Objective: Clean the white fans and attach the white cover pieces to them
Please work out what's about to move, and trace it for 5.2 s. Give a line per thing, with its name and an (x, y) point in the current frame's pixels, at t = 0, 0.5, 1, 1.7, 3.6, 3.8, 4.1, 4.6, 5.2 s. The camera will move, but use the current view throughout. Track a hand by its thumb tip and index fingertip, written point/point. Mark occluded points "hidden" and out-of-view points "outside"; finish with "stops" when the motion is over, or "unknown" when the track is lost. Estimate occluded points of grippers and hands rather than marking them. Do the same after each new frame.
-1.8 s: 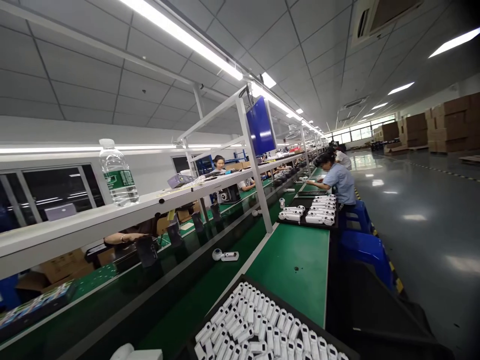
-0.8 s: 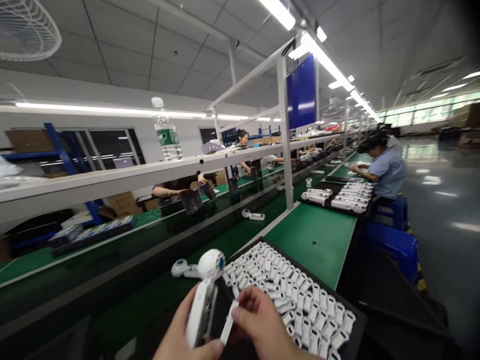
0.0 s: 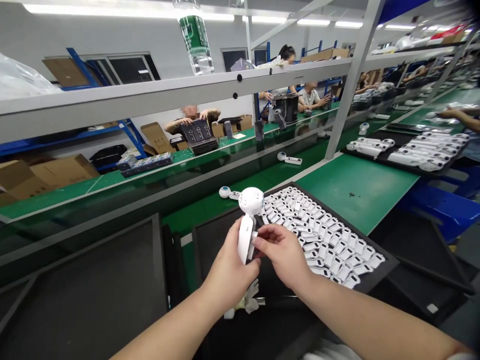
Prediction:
white handheld fan: (247, 224) (209, 214) (221, 213) (223, 218) (220, 224) (219, 226) (216, 219) (227, 219) (223, 228)
cloth-wrapped mallet with black handle: (247, 300) (248, 295) (256, 274) (271, 232) hidden (258, 275) (261, 280) (259, 253) (269, 254)
white cover piece: (253, 245) (213, 217) (226, 225) (226, 228) (225, 233) (223, 234) (219, 226) (232, 229) (226, 238)
left hand: (256, 258)/(245, 218) (222, 228)/(217, 214) (233, 240)/(223, 215) (234, 247)/(227, 217) (213, 223)/(228, 227) (224, 227)/(225, 229) (228, 237)/(224, 222) (215, 220)/(232, 228) (209, 221)/(230, 231)
right hand: (251, 237)/(255, 233) (270, 297)/(269, 298) unknown

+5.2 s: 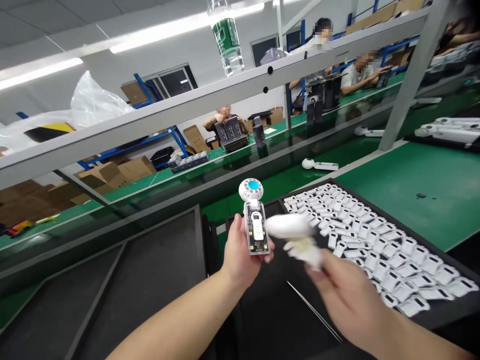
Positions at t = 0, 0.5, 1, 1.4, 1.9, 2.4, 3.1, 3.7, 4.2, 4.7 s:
white handheld fan: (254, 217) (238, 201) (254, 211) (250, 211) (251, 205) (250, 205) (258, 213) stops
cloth-wrapped mallet with black handle: (301, 246) (292, 270) (302, 259) (334, 235) (308, 245) (304, 242) (288, 263) (288, 263) (287, 264) (286, 259)
white cover piece: (257, 226) (242, 210) (259, 230) (254, 220) (256, 218) (255, 219) (259, 228) stops
left hand: (241, 209)/(261, 220) (253, 221)/(251, 210) (276, 249)/(265, 224) (265, 230)/(260, 220) (238, 208)/(257, 216) (237, 207)/(258, 218) (268, 242)/(262, 214) (268, 236)/(262, 220) stops
right hand: (313, 260)/(312, 273) (306, 287)/(315, 304) (311, 277)/(323, 292) (332, 259)/(335, 272) (309, 262)/(313, 280) (303, 256)/(305, 267) (299, 271)/(299, 277) (300, 271)/(299, 277) (299, 271)/(299, 277) (294, 269)/(294, 265)

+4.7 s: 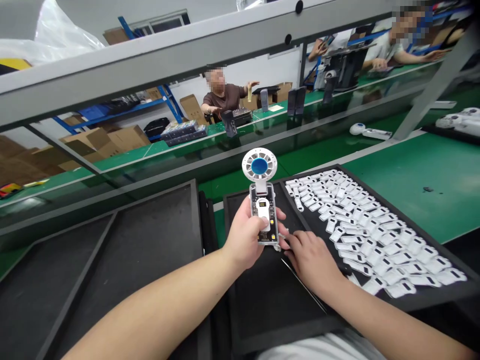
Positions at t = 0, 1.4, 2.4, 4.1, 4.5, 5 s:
white handheld fan: (262, 199) (301, 229) (305, 243) (304, 239) (290, 231) (273, 203)
metal tweezers: (304, 286) (323, 231) (326, 239) hidden hidden (292, 261)
white cover piece: (263, 212) (298, 246) (300, 259) (299, 255) (290, 241) (272, 215)
left hand: (271, 222)/(266, 204) (311, 258)/(306, 233) (308, 274)/(311, 251) (306, 264)/(306, 245) (305, 250)/(295, 239) (275, 196)/(275, 205)
right hand: (289, 253)/(289, 250) (337, 229)/(353, 235) (339, 241)/(343, 244) unknown

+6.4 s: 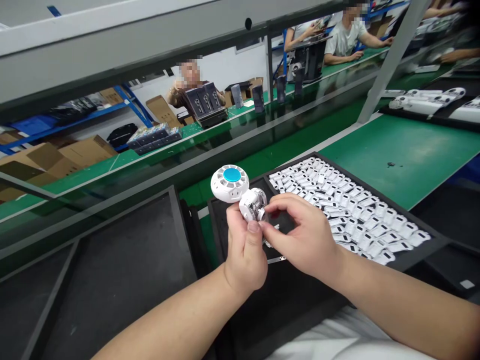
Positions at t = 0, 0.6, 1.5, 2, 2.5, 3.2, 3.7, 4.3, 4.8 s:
white handheld fan: (246, 200) (244, 200) (222, 204) (241, 200) (244, 206) (252, 210) (270, 218) (314, 262) (283, 212)
white cover piece: (260, 214) (258, 213) (256, 212) (294, 251) (302, 263) (312, 279) stops
white cover piece: hidden hidden hidden hidden hidden (317, 209) (314, 214) (314, 210) (322, 201)
left hand: (251, 220)/(253, 207) (253, 199)/(252, 201) (218, 187)/(229, 193) (229, 183)/(248, 189) (249, 188)/(252, 199) (253, 188)/(259, 202) (287, 234)/(282, 225) (325, 289)/(323, 277) (299, 241)/(291, 214)
right hand: (265, 220)/(266, 214) (259, 209)/(264, 211) (256, 197)/(255, 196) (285, 231)/(280, 226) (280, 275)/(273, 279) (321, 213)/(312, 208) (320, 214)/(312, 211) (320, 210)/(310, 206) (328, 201)/(320, 196)

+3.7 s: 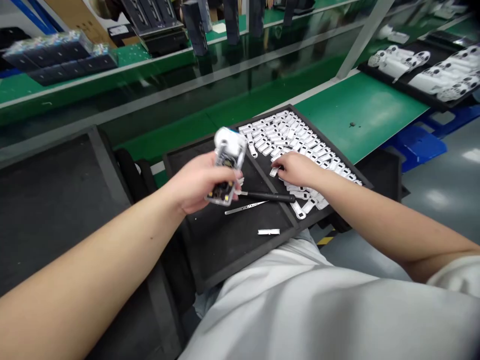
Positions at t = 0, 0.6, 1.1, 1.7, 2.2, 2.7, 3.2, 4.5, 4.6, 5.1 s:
white handheld fan: (227, 166) (267, 208) (242, 160) (240, 154) (241, 155) (242, 156) (238, 153) (221, 131) (224, 130) (219, 130)
white cover piece: (275, 170) (276, 167) (284, 155) (268, 173) (259, 167) (266, 160) (274, 161) (236, 156) stops
left hand: (244, 182)/(240, 174) (273, 227)/(273, 218) (255, 188)/(251, 164) (237, 192)/(250, 161) (242, 194)/(254, 153) (243, 188)/(257, 159) (243, 167)/(244, 151) (244, 173)/(228, 129) (242, 174)/(228, 128) (243, 171)/(230, 132)
right hand: (281, 169)/(274, 167) (281, 166)/(273, 163) (289, 154)/(283, 150) (266, 174)/(266, 164) (256, 168)/(265, 156) (261, 154)/(267, 148) (273, 153)/(277, 148) (239, 141)/(247, 143) (239, 142)/(245, 143) (235, 141)/(242, 144)

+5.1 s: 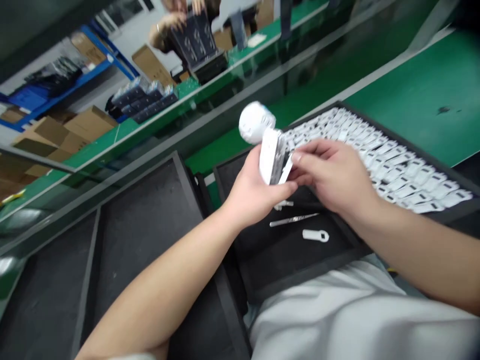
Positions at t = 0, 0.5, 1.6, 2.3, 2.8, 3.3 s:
white handheld fan: (268, 148) (264, 155) (228, 143) (221, 143) (225, 138) (235, 144)
cloth-wrapped mallet with black handle: (285, 204) (285, 204) (271, 199) (280, 159) outside (325, 196)
white cover piece: (287, 169) (283, 170) (235, 147) (233, 149) (238, 150) (242, 162)
left hand: (296, 187)/(278, 147) (289, 187)/(271, 149) (250, 163)/(243, 147) (253, 172)/(239, 146) (256, 177)/(239, 147) (216, 152)/(242, 147)
right hand: (287, 158)/(292, 159) (286, 154)/(285, 158) (290, 201)/(289, 205) (298, 183)/(301, 202) (392, 187)/(342, 205) (316, 208)/(315, 218)

